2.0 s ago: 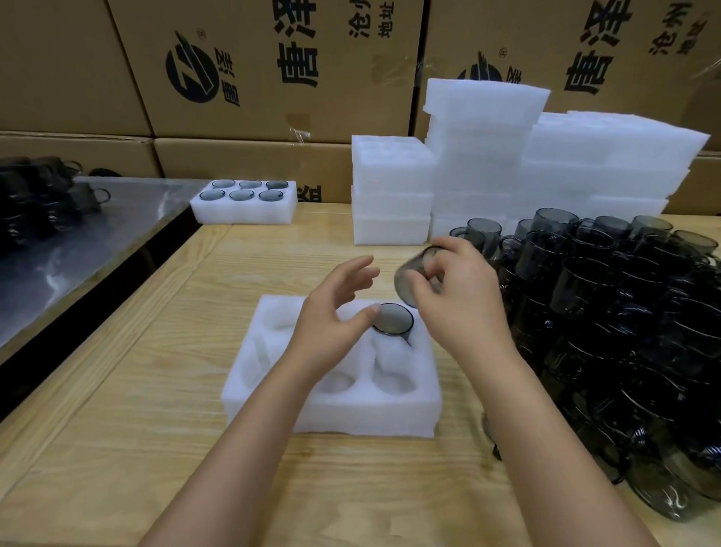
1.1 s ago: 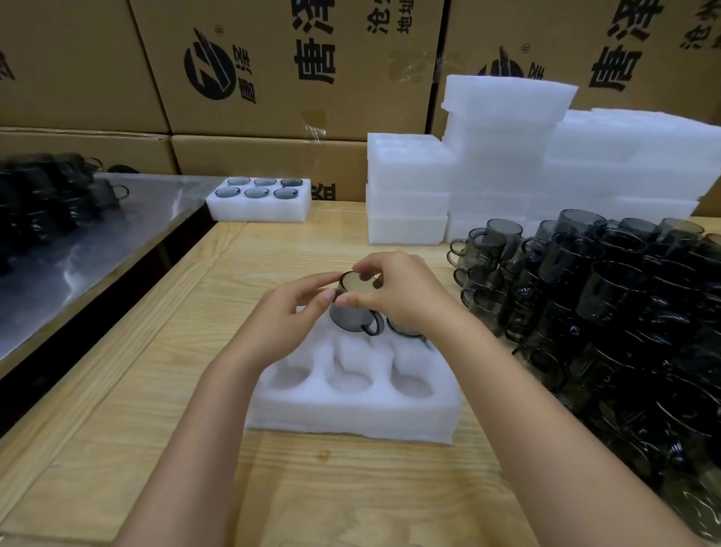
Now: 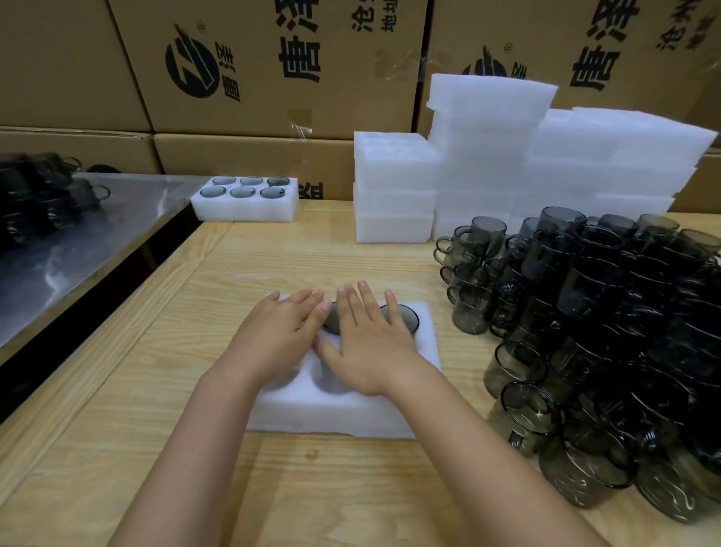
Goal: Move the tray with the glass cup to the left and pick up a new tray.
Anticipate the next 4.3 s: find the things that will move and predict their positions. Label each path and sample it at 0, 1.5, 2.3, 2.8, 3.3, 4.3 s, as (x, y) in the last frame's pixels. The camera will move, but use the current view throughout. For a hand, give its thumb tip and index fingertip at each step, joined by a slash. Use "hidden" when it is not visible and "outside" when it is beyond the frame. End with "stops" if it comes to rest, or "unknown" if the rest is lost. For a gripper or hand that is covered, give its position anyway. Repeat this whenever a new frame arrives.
smoky glass cup: (336, 318) (350, 324) stops
smoky glass cup: (471, 309) (455, 309) (285, 288) (293, 292) (296, 304) (287, 325)
left hand: (323, 302)/(326, 289) (277, 322)/(281, 293) (273, 302)/(289, 294) (299, 321)/(275, 298) (297, 331)/(277, 284) (280, 316)/(285, 292)
right hand: (313, 333)/(341, 287) (472, 305)/(465, 310) (307, 290)/(290, 285) (263, 277)/(294, 277) (278, 299)/(286, 271) (278, 327)/(280, 295)

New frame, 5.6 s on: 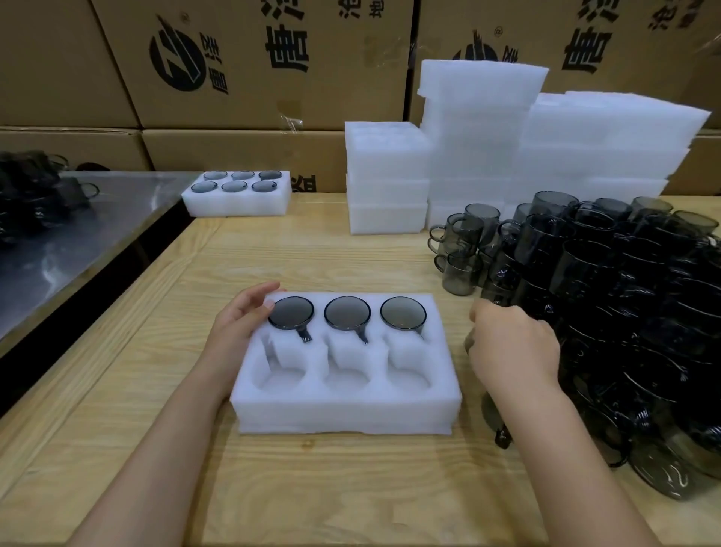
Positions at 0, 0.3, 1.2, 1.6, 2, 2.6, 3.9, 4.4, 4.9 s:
smoky glass cup: (482, 342) (452, 302) (434, 304) (418, 335) (414, 352) (420, 370) (390, 351) stops
smoky glass cup: (500, 415) (500, 415) (500, 415) (500, 415) (500, 415) (500, 415) (500, 415) (499, 392) (507, 355)
left hand: (273, 305)/(280, 285) (261, 290)/(266, 262) (440, 339)/(429, 281) (386, 283)/(404, 274) (386, 296)/(405, 288) (409, 360)/(413, 328) (367, 359)/(364, 323) (256, 309)/(283, 306) (281, 313)/(299, 308)
right hand: (492, 327)/(478, 309) (457, 289)/(442, 265) (400, 294)/(428, 268) (384, 345)/(387, 284) (379, 365)/(377, 312) (393, 379)/(402, 325) (522, 393)/(476, 332) (520, 364)/(457, 348) (520, 314)/(465, 307)

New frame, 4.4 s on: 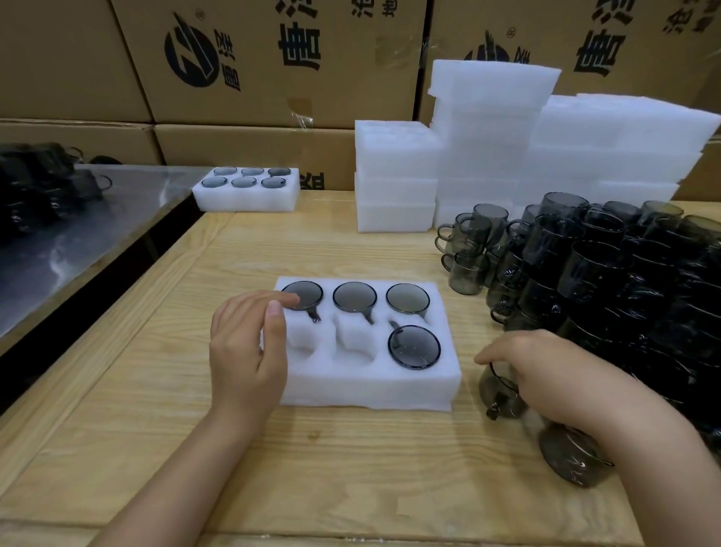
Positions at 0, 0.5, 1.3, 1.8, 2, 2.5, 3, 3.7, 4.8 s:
smoky glass cup: (505, 389) (515, 351) (338, 303) (351, 320) (347, 325) (343, 339) (343, 352) (363, 329) (363, 329)
smoky glass cup: hidden hidden (584, 270) (584, 270) (584, 270) (584, 270) (584, 270) (604, 265) (340, 298)
left hand: (267, 301)/(292, 299) (291, 305)/(309, 302) (352, 340)/(295, 250) (350, 351)/(338, 288) (344, 355)/(333, 292) (338, 389)/(336, 318) (340, 377)/(328, 333) (388, 380)/(360, 341) (342, 333)/(327, 285)
right hand: (526, 363)/(463, 346) (527, 313)/(472, 305) (347, 322)/(345, 271) (333, 351)/(356, 294) (322, 353)/(344, 298) (320, 379)/(340, 294) (343, 388)/(338, 305) (574, 271)/(591, 277) (310, 315)/(350, 264)

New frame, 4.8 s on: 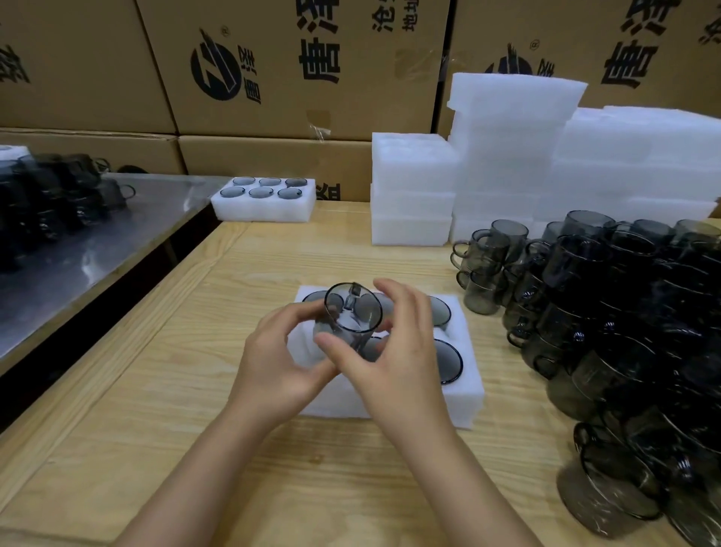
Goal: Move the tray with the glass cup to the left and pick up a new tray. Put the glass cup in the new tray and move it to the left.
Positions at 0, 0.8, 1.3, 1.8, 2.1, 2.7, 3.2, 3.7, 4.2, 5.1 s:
white foam tray: (381, 355) (381, 355) (381, 355) (381, 355) (370, 351) (346, 334) (236, 248) (237, 235) (238, 227) (240, 225)
smoky glass cup: (348, 317) (318, 336) (310, 349) (308, 356) (274, 309) (207, 217) stops
left hand: (349, 354)/(335, 304) (295, 337)/(305, 310) (305, 329)/(307, 293) (289, 324)/(308, 295) (371, 364)/(366, 327) (395, 390)/(378, 348) (267, 273)/(258, 248) (265, 257)/(262, 238) (261, 244)/(257, 230) (381, 181)/(394, 147)
right hand: (315, 337)/(360, 284) (293, 350)/(313, 294) (271, 367)/(303, 303) (285, 399)/(301, 313) (374, 375)/(394, 307) (449, 341)/(445, 312) (403, 348)/(403, 317) (387, 357)/(390, 353) (381, 351)/(392, 361) (399, 328)/(405, 362)

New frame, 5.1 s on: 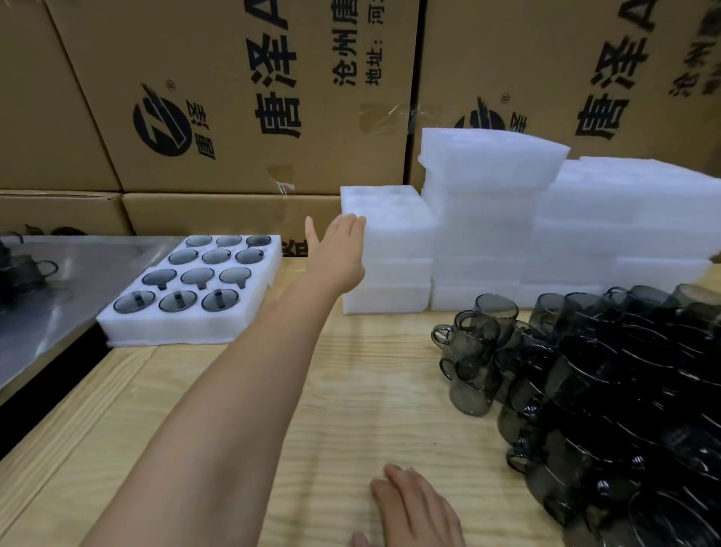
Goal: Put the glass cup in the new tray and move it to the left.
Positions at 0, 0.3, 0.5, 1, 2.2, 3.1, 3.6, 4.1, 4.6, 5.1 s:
white foam tray: (389, 219) (366, 192) (347, 223) (315, 495) outside outside stops
smoky glass cup: (472, 336) (472, 336) (472, 336) (472, 336) (455, 338) (401, 400) (403, 447) (419, 461) (416, 457) (416, 465)
left hand: (347, 251)/(360, 212) (372, 247)/(372, 219) (399, 299)/(388, 271) outside/(441, 536) (240, 481)/(254, 420) (182, 433)/(187, 396) (380, 442)/(401, 384) (430, 474)/(432, 421) (398, 433)/(408, 412) (406, 453)/(400, 423)
right hand: (367, 491)/(381, 506) (352, 546)/(374, 515) (361, 530)/(368, 492) (440, 485)/(413, 481) (444, 332)/(460, 307) (431, 410)/(407, 387) (432, 469)/(415, 462) (420, 447)/(429, 398) (417, 453)/(423, 395) (422, 475)/(419, 409)

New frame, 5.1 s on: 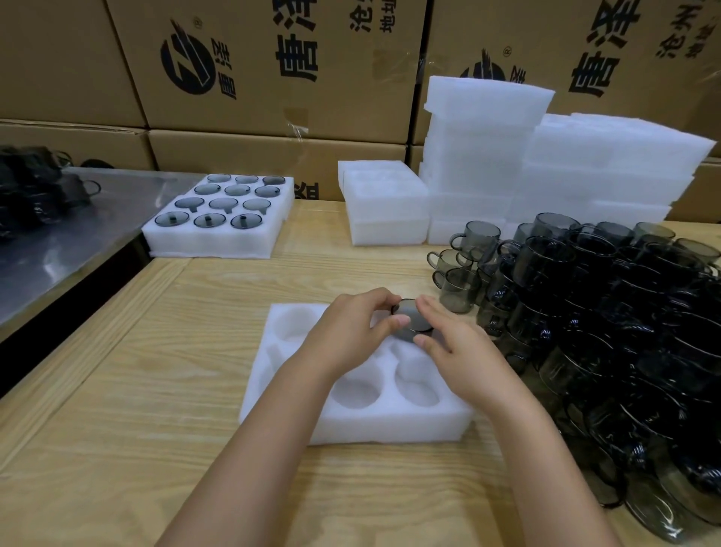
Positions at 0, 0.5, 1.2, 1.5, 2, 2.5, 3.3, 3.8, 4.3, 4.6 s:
white foam tray: (358, 376) (358, 376) (363, 375) (364, 377) (370, 390) stops
smoky glass cup: (543, 266) (543, 266) (543, 266) (541, 262) (430, 266) (361, 309) (391, 302) (373, 322) (367, 327) (367, 333)
left hand: (404, 314)/(400, 300) (396, 320)/(410, 289) (292, 337)/(299, 298) (294, 339)/(303, 300) (284, 319)/(296, 292) (337, 305)/(351, 287) (359, 340)/(354, 300) (351, 346)/(354, 292) (355, 350)/(368, 297) (347, 348)/(370, 304)
right hand: (415, 332)/(415, 291) (399, 341)/(419, 298) (464, 272)/(472, 252) (526, 256)/(534, 258) (434, 261)/(434, 261) (368, 318)/(364, 319) (384, 299)/(401, 263) (353, 322)/(373, 284) (353, 326)/(368, 281) (364, 330)/(362, 292)

